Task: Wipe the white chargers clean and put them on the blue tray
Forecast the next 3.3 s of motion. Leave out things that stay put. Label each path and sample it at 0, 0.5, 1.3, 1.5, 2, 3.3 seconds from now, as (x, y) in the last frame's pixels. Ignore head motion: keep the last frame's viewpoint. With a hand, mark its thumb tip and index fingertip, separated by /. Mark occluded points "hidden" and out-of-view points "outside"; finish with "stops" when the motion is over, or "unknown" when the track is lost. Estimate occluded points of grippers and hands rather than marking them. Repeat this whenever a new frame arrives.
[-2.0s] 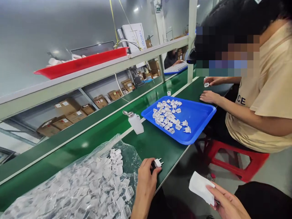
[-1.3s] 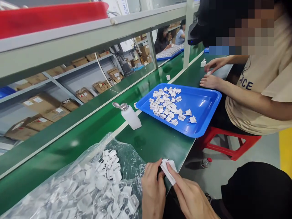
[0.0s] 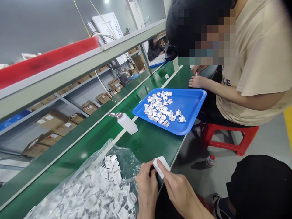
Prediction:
white wiping cloth: (162, 166) (166, 163) (170, 155) (172, 157) (172, 160) (156, 158)
white two-pin charger: (154, 165) (158, 160) (158, 163) (157, 164) (158, 161) (158, 164)
left hand: (153, 166)/(158, 162) (153, 165)/(157, 162) (156, 166)/(157, 158) (159, 164)/(159, 167) (151, 160)/(151, 158) (155, 168)/(159, 161)
right hand: (168, 175)/(158, 158) (170, 173)/(162, 157) (172, 157)/(169, 150) (176, 160)/(172, 153) (176, 162)/(171, 155) (163, 160)/(153, 153)

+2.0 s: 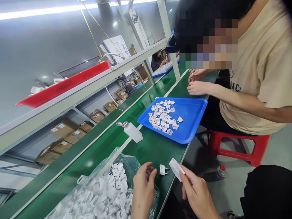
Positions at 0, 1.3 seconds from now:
white wiping cloth: (176, 168) (161, 166)
left hand: (155, 168)/(155, 166) (160, 177)/(164, 170)
right hand: (179, 171)/(175, 164) (167, 169)/(158, 162)

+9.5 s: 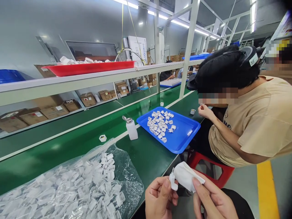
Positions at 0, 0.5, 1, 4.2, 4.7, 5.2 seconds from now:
white two-pin charger: (173, 181) (171, 185) (162, 191) (162, 184) (156, 178) (153, 177)
left hand: (170, 179)/(174, 181) (177, 187)/(170, 183) (166, 189)/(163, 183) (165, 185)/(163, 183) (151, 173)/(161, 182) (148, 171)/(160, 181)

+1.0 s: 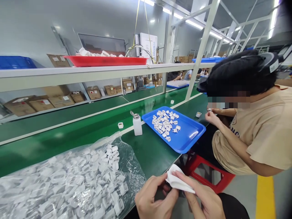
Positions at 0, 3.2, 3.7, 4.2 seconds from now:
white two-pin charger: (169, 184) (170, 177) (163, 171) (161, 169)
left hand: (173, 183)/(171, 176) (174, 177)/(170, 176) (159, 166)/(167, 176) (158, 163)/(167, 174)
right hand: (184, 191)/(175, 176) (184, 182)/(177, 167) unknown

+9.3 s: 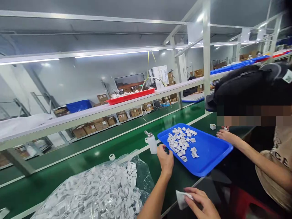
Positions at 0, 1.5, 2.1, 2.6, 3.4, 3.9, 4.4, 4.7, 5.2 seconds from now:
white dispenser bottle with metal cap: (152, 144) (155, 149) (156, 148) (157, 148) (158, 147) (157, 148) (161, 148) (153, 142) (155, 142)
left hand: (170, 151)/(167, 146) (155, 153)/(162, 145) (155, 155)/(163, 145) (155, 154)/(165, 144) (159, 152)/(167, 144) (160, 153)/(165, 145) (163, 149)/(161, 144) (155, 139)/(153, 137) (153, 142)/(150, 139)

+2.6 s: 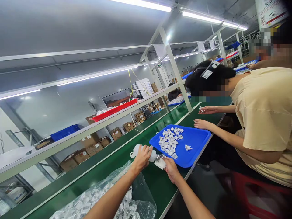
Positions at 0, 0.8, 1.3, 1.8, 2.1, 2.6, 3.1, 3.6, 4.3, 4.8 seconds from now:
white wiping cloth: (161, 163) (161, 164) (161, 162) (162, 161) (161, 161) (161, 163) (161, 166) (160, 168) (163, 174) (156, 184)
white two-pin charger: hidden hidden hidden hidden hidden hidden hidden (157, 187) (159, 194) (158, 194)
left hand: (147, 160)/(153, 147) (149, 157)/(155, 146) (151, 158)/(154, 148) (153, 153)/(151, 149) (146, 146)/(143, 144) (144, 150)/(141, 148) (137, 180)/(136, 176) (156, 194)/(162, 186) (158, 199)/(159, 189) (156, 198)/(159, 188)
right hand: (161, 155)/(159, 154) (161, 155)/(159, 153) (162, 155)/(160, 153) (163, 155)/(161, 154) (163, 156)/(162, 155) (162, 159)/(161, 159) (162, 161)/(161, 161) (160, 162)/(160, 164) (165, 174)/(162, 170) (162, 189)/(153, 177)

